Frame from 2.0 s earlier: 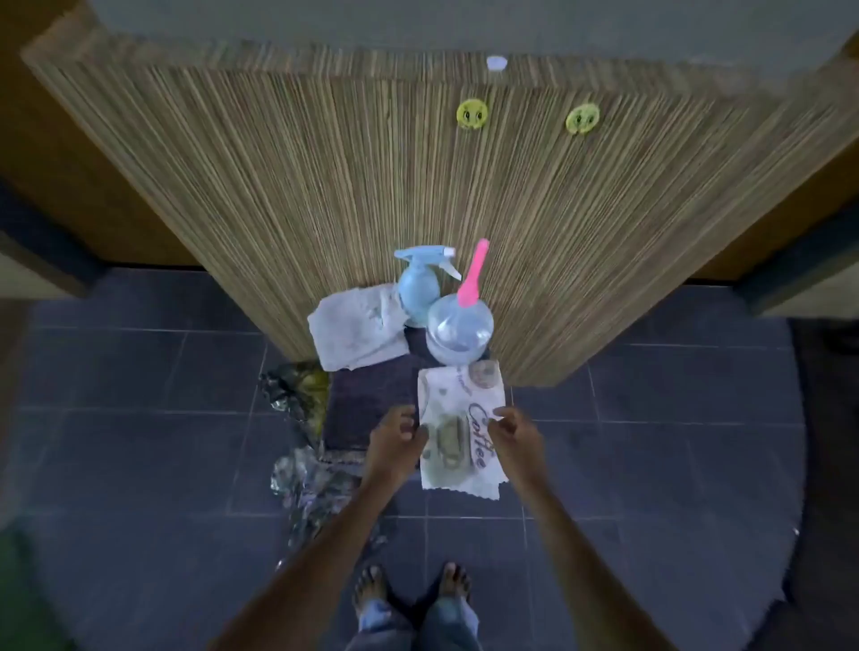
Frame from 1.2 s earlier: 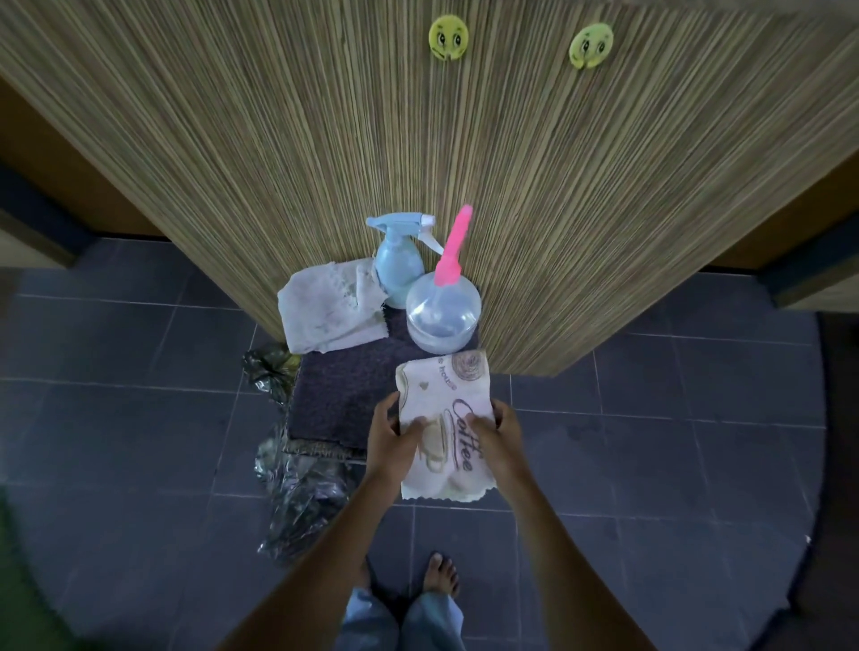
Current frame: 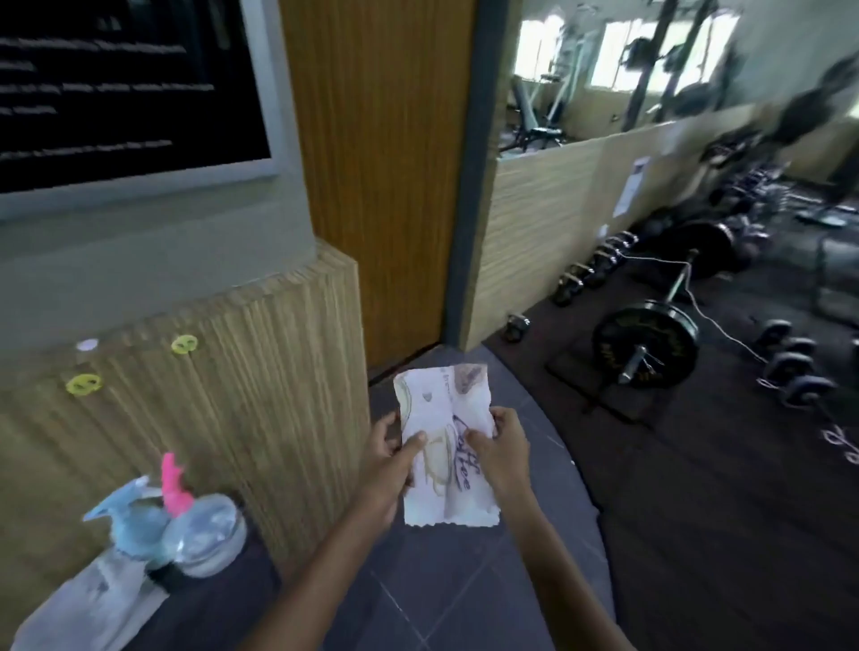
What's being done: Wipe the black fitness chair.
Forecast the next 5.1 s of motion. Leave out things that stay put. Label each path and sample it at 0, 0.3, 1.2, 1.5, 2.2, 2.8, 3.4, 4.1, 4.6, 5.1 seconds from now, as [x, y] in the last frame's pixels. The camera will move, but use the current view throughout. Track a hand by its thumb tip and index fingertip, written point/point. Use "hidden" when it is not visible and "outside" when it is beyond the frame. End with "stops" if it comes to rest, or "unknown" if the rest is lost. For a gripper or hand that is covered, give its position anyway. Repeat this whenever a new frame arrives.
white coffee-print towel: [447, 444] [548, 442] outside outside outside outside outside outside outside outside
left hand: [426, 434]/[411, 414] [529, 427]/[553, 424] [756, 351]/[754, 353] [797, 304]/[793, 305] outside outside outside outside stops
right hand: [473, 432]/[483, 415] [560, 436]/[568, 421] outside outside outside outside outside outside outside outside

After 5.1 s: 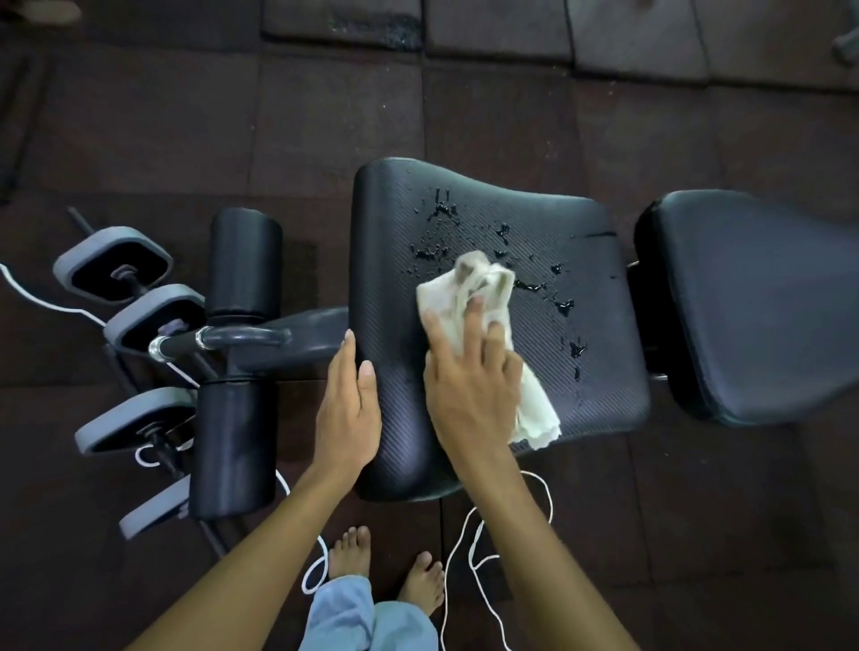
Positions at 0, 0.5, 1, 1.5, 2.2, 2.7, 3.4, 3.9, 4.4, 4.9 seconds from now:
white coffee-print towel: [483, 336] [448, 316] [499, 303] [555, 313] [515, 306] [503, 257] [486, 224] [488, 265] [526, 366] [503, 415]
left hand: [366, 364]/[348, 331] [364, 365]/[348, 332] [365, 365]/[349, 330] [368, 364]/[350, 331] [371, 361]/[348, 332] [371, 361]/[348, 332] [364, 392]/[347, 363] [360, 407]/[345, 376] [354, 411]/[344, 378] [353, 420]/[346, 385]
right hand: [440, 351]/[443, 315] [416, 343]/[424, 292] [470, 323]/[484, 279] [520, 331]/[534, 294] [504, 341]/[495, 303] [490, 292]/[481, 249] [487, 242]/[474, 206] [479, 293]/[467, 254] [513, 396]/[502, 352] [494, 448]/[477, 405]

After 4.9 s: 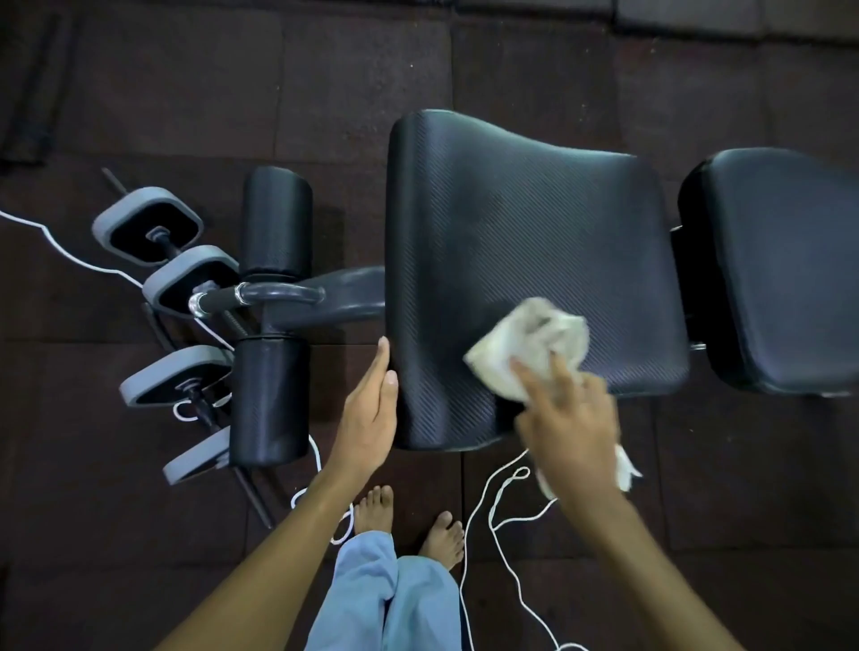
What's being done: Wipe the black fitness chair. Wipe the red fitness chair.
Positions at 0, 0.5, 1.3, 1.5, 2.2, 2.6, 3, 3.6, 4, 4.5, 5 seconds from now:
white coffee-print towel: [541, 372] [487, 404] hidden hidden hidden outside outside outside outside outside outside
left hand: [391, 373]/[383, 340] [360, 424]/[373, 424] unknown
right hand: [530, 404]/[515, 361] [472, 445]/[459, 401] unknown

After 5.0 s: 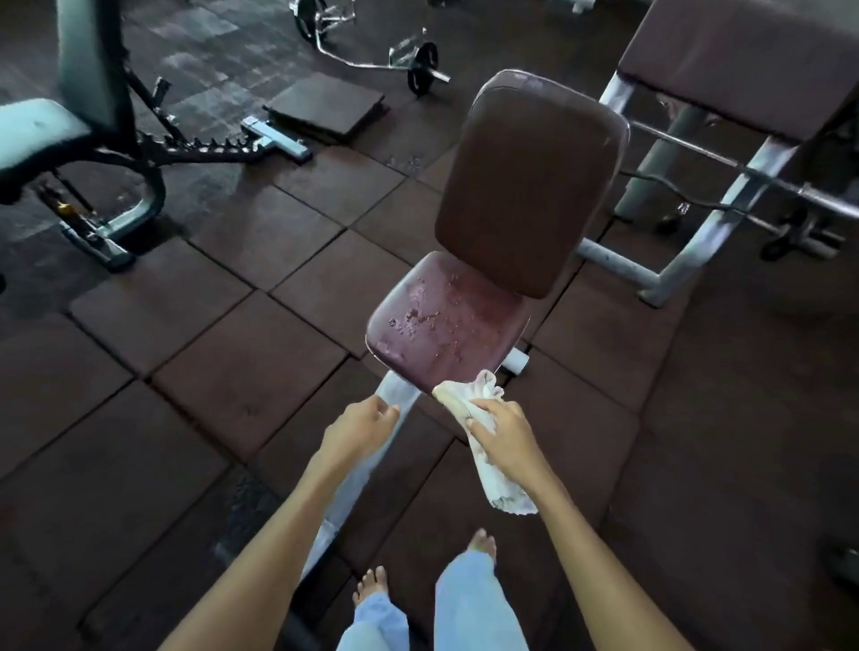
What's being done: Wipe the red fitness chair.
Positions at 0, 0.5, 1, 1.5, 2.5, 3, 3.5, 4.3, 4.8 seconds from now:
white coffee-print towel: [486, 432] [500, 318] [479, 306] [456, 311] [445, 295] [437, 310] [440, 309] [402, 321] [407, 338]
left hand: [397, 406]/[392, 417] [412, 351]/[409, 359] [400, 360]/[397, 373] [401, 363]/[398, 372] [404, 358]/[401, 371] [404, 360]/[405, 372] [403, 359]/[403, 371] [406, 363]/[402, 369] [407, 368]/[400, 368]
right hand: [470, 415]/[468, 399] [498, 324]/[495, 303] [471, 320]/[467, 296] [457, 325]/[445, 308] [446, 306]/[433, 290] [442, 320]/[426, 306] [442, 319]/[430, 302] [400, 334]/[387, 314] [407, 347]/[392, 331]

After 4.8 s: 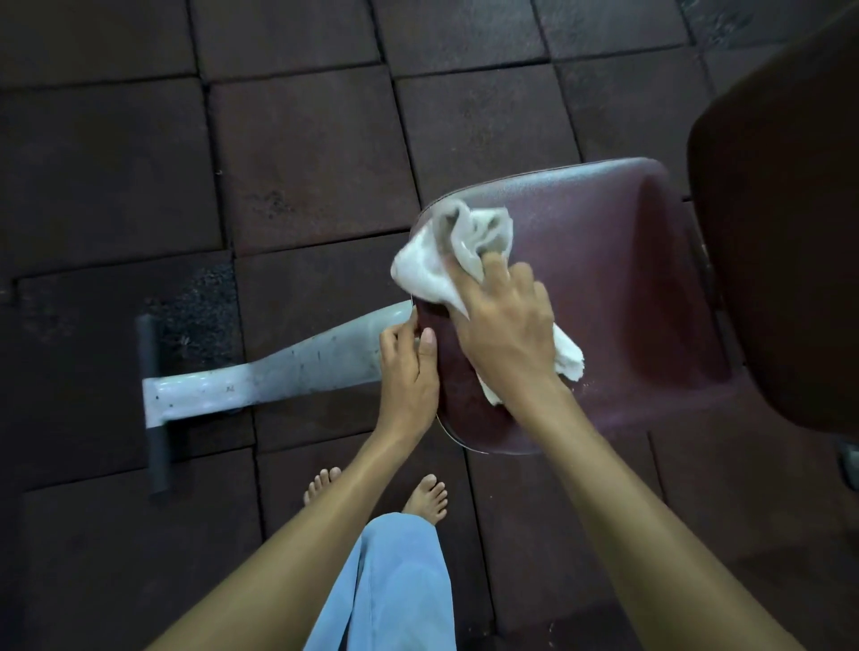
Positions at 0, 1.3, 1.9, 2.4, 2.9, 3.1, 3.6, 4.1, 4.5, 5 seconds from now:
white coffee-print towel: [471, 279] [492, 322] [586, 424] [670, 398] [647, 355] [544, 358] [482, 348] [551, 421] [590, 417] [668, 397]
left hand: [426, 330]/[425, 314] [430, 379]/[422, 342] [425, 376]/[424, 346] [434, 349]/[425, 317] [444, 311]/[436, 277] [445, 297]/[429, 263] [436, 240]/[427, 210] [427, 248]/[426, 216] stops
right hand: [458, 295]/[455, 247] [471, 337]/[475, 295] [578, 448]/[576, 400] [652, 408]/[667, 369] [630, 359]/[650, 327] [521, 371]/[545, 328] [455, 354]/[488, 318] [516, 408]/[560, 390] [560, 419]/[599, 399] [643, 398]/[686, 382]

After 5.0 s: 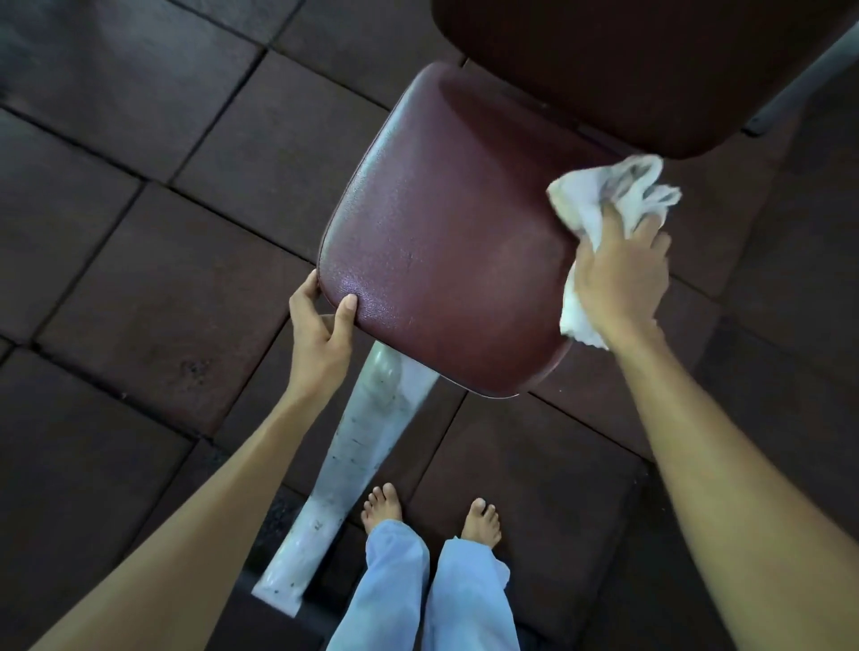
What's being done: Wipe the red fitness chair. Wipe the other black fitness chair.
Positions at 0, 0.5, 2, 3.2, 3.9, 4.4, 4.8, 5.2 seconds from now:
white coffee-print towel: [608, 221] [567, 176] outside hidden hidden outside outside outside
right hand: [594, 239]/[609, 200] [553, 166]/[574, 140] unknown

